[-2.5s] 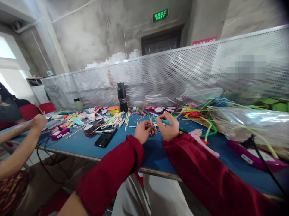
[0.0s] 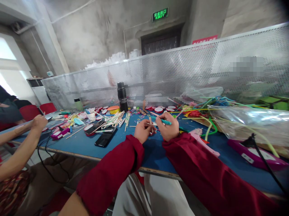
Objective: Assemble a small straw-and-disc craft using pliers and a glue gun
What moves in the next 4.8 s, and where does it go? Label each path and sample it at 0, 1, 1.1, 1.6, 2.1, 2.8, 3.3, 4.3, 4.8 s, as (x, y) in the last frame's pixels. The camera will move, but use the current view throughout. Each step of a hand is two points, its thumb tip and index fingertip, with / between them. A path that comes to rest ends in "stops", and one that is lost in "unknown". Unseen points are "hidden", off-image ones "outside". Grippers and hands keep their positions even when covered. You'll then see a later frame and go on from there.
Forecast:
teal-handled craft tool: (165, 122) (164, 122) (164, 121) (167, 119) (162, 121) (161, 121) (161, 122) (162, 121) (157, 122)
right hand: (158, 118)/(159, 121) (157, 118)/(158, 121) (158, 118)/(159, 121) (160, 114)/(158, 114) (158, 120)/(157, 117) (158, 120)/(156, 117) (158, 120)/(155, 117) (157, 118)/(155, 116) (153, 119)/(153, 118)

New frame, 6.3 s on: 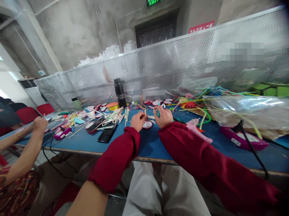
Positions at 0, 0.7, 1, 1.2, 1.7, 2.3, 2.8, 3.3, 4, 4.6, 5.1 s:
teal-handled craft tool: (158, 113) (160, 111) (159, 111) (158, 114) (155, 118) stops
right hand: (154, 110)/(154, 109) (154, 109)/(152, 107) (156, 109)/(154, 107) (154, 112)/(153, 110) (150, 116)/(152, 117) stops

